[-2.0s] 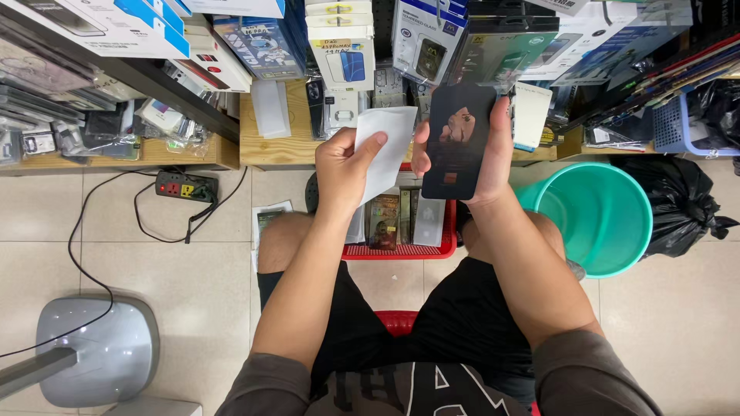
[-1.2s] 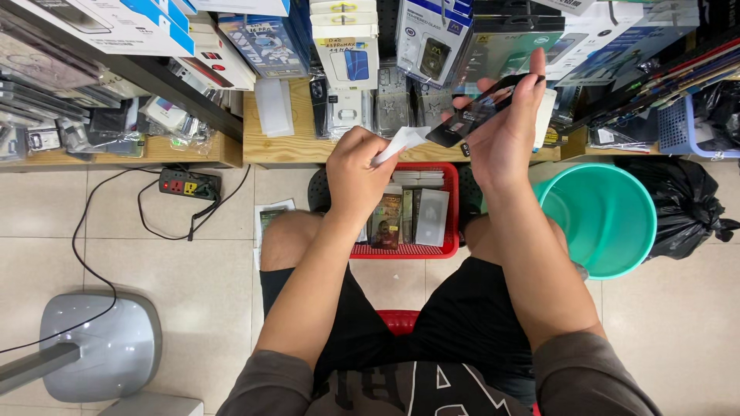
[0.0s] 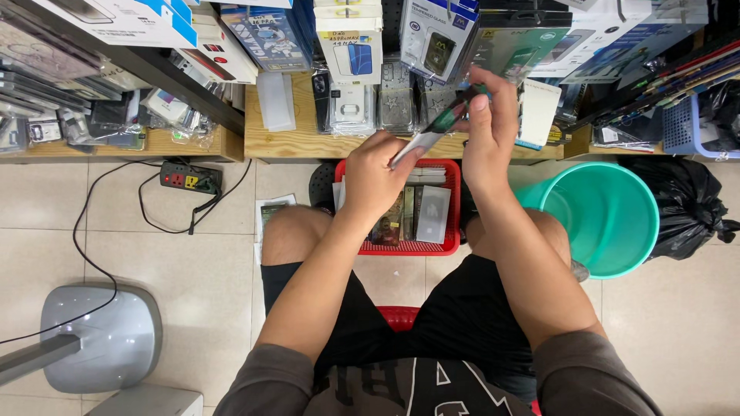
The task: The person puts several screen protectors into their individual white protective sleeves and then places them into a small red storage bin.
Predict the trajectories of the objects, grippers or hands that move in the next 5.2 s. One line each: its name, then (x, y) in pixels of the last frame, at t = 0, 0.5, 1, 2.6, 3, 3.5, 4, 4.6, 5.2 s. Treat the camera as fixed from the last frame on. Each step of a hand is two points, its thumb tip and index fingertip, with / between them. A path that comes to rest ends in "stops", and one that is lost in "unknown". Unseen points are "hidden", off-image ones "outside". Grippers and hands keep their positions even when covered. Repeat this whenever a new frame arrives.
white protective sleeve: (416, 146) (404, 166) (379, 144) (354, 206) stops
white protective sleeve: (434, 214) (434, 214) (434, 214) (434, 214) (432, 207) (429, 210) (423, 205) (350, 131) (375, 134)
left hand: (419, 150)/(408, 157) (416, 138)/(406, 157) (377, 117)/(378, 132) (327, 105)/(329, 100) (332, 109)/(334, 102) (350, 116)/(355, 110) (364, 120)/(370, 113) (350, 107)/(359, 109) (370, 112)/(371, 121)
right hand: (481, 99)/(472, 75) (445, 117)/(418, 115) (394, 157)/(392, 137) (427, 237)/(451, 219) (437, 232)/(447, 229) (435, 221)/(441, 214) (440, 210)/(440, 210) (388, 152)/(395, 142) (380, 169)/(387, 153)

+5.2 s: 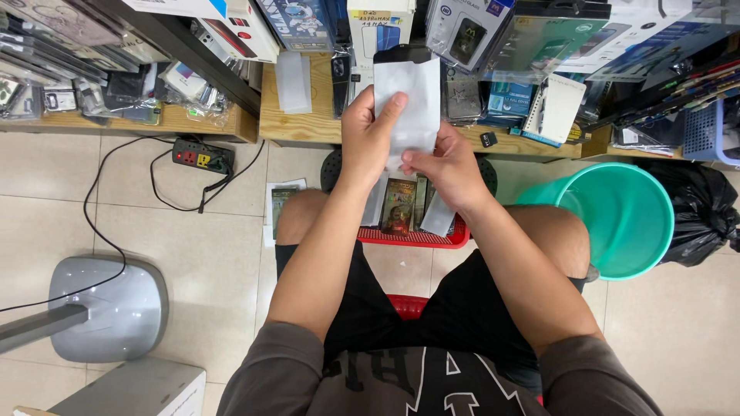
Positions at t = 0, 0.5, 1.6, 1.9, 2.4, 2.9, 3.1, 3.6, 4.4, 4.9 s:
black glass screen protector: (405, 60) (396, 52) (548, 99) (491, 129) (457, 147) (453, 170) (445, 160) (431, 145) (398, 124) (432, 141)
white protective sleeve: (407, 116) (406, 115) (435, 202) (445, 182) (440, 185) (441, 177) (441, 160) (426, 145) (394, 127) (425, 144)
left hand: (399, 95)/(398, 104) (399, 95)/(399, 105) (452, 174)/(453, 176) (443, 139)/(456, 142) (406, 139)/(434, 129) (425, 142)/(486, 146) (420, 136)/(474, 138) (406, 126)/(447, 121) (371, 111)/(416, 92) (412, 128)/(443, 111)
right hand: (402, 154)/(409, 138) (404, 155)/(404, 144) (629, 70)/(588, 30) (564, 81)/(515, 54) (520, 92)/(472, 71) (505, 106)/(462, 98) (538, 107)/(492, 70) (478, 147)/(435, 120) (462, 160)/(442, 115) (424, 183)/(425, 121)

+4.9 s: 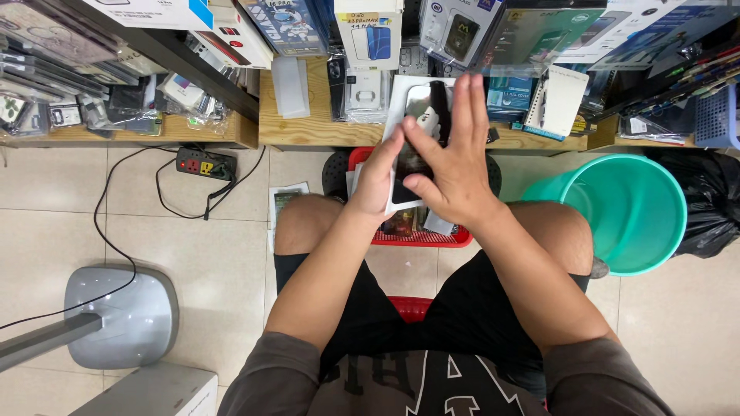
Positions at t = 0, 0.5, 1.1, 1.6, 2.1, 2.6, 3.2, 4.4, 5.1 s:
black glass screen protector: (419, 141) (363, 112) (380, 122) (412, 140) (433, 152) (438, 152) (425, 148) (412, 144) (352, 109)
white protective sleeve: (414, 143) (357, 115) (377, 125) (408, 142) (427, 153) (432, 154) (419, 148) (408, 141) (345, 112)
left hand: (398, 129)/(430, 109) (331, 104)/(381, 91) (347, 112)/(406, 98) (387, 131)/(423, 116) (413, 142)/(440, 117) (426, 145)/(437, 111) (402, 134)/(433, 113) (390, 127)/(427, 118) (318, 98)/(368, 83)
right hand: (411, 184)/(409, 121) (368, 226)/(348, 179) (368, 219)/(354, 170) (412, 183)/(423, 115) (436, 168)/(441, 102) (426, 175)/(434, 109) (443, 153)/(457, 84) (431, 155)/(441, 85) (368, 224)/(351, 172)

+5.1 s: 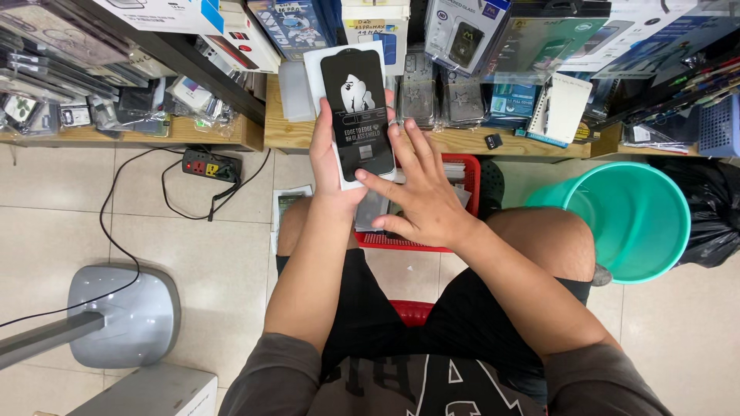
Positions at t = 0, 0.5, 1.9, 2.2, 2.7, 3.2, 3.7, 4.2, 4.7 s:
black glass screen protector: (358, 113) (392, 125) (428, 152) (440, 128) (473, 138) (489, 150) (486, 144) (474, 141) (475, 150)
white protective sleeve: (351, 116) (389, 128) (424, 151) (437, 127) (408, 124) (389, 125) (395, 127) stops
left hand: (325, 102)/(374, 88) (356, 105)/(415, 96) (409, 139)/(433, 117) (445, 141)/(446, 101) (412, 129)/(412, 100) (387, 117)/(391, 103) (394, 118)/(393, 98) stops
right hand: (372, 227)/(356, 175) (384, 214)/(367, 164) (454, 146)/(476, 82) (448, 137)/(471, 87) (513, 99)/(465, 82) (545, 116)/(485, 86) (534, 108)/(479, 82) (519, 107)/(467, 79) (522, 117)/(464, 88)

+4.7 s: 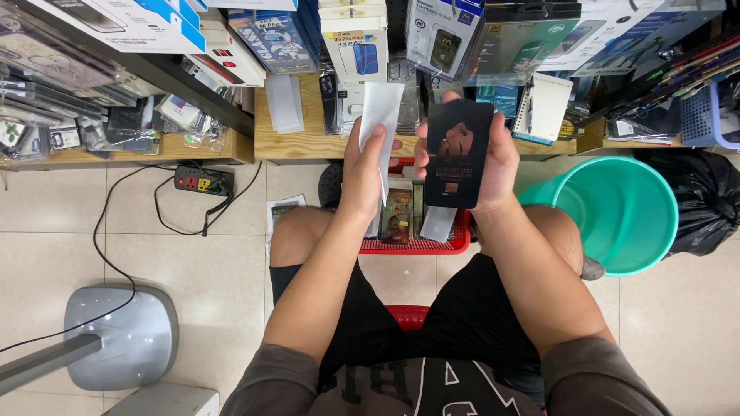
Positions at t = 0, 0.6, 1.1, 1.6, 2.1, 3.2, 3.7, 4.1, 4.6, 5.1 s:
black glass screen protector: (458, 154) (458, 142) (510, 106) (504, 104) (480, 112) hidden hidden hidden hidden hidden
white protective sleeve: (380, 135) (382, 136) (407, 133) (415, 141) (430, 150) (401, 154) (380, 158) (379, 211) (376, 211) (371, 210)
white protective sleeve: (439, 220) (439, 220) (439, 220) (439, 220) (439, 220) (439, 220) (439, 220) (439, 220) (439, 204) (439, 212)
left hand: (379, 125)/(380, 108) (379, 128)/(385, 110) (401, 141)/(400, 137) (401, 146)/(398, 157) (422, 156)/(425, 155) (403, 129)/(402, 143) (338, 115)/(324, 102) (339, 115)/(335, 102) (354, 113)/(353, 101) (361, 110)/(364, 103)
right hand: (501, 119)/(443, 94) (499, 100)/(453, 81) (567, 79)/(544, 53) (564, 79)/(548, 50) (501, 92)/(517, 72) (432, 134)/(428, 118) (396, 166)/(395, 166) (387, 215)/(388, 217) (424, 219)/(443, 214) (431, 231)/(453, 227)

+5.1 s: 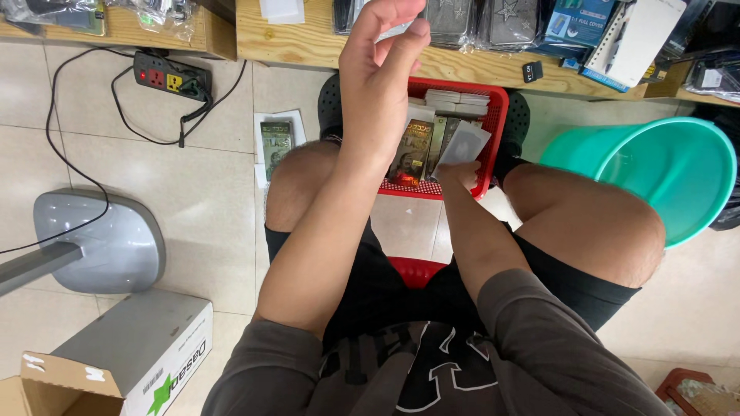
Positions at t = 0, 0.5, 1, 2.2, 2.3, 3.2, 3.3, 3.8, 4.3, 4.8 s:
white protective sleeve: (461, 150) (435, 57) (442, 105) (558, 326) (559, 318) (557, 305) (561, 312) (539, 268) (489, 243) (459, 218)
black glass screen protector: hidden hidden hidden hidden hidden (584, 133) (595, 142) (557, 156) (490, 170) (469, 153)
left hand: (421, 27)/(424, 12) (388, 21)/outside (452, 46)/(437, 61) (559, 264)/(585, 248) (552, 253)/(575, 237) (506, 175)/(564, 200) (514, 185)/(564, 214) (493, 147)/(567, 176) (459, 136)/(531, 151) (434, 116)/(483, 105)
right hand: (445, 167)/(470, 166) (422, 84)/(425, 67) (432, 129)/(432, 122) (586, 134)/(574, 127) (572, 142)/(568, 141) (696, 91)/(590, 59) (729, 75)/(608, 67) (712, 40)/(582, 58) (644, 112)/(540, 61) (548, 180)/(476, 123)

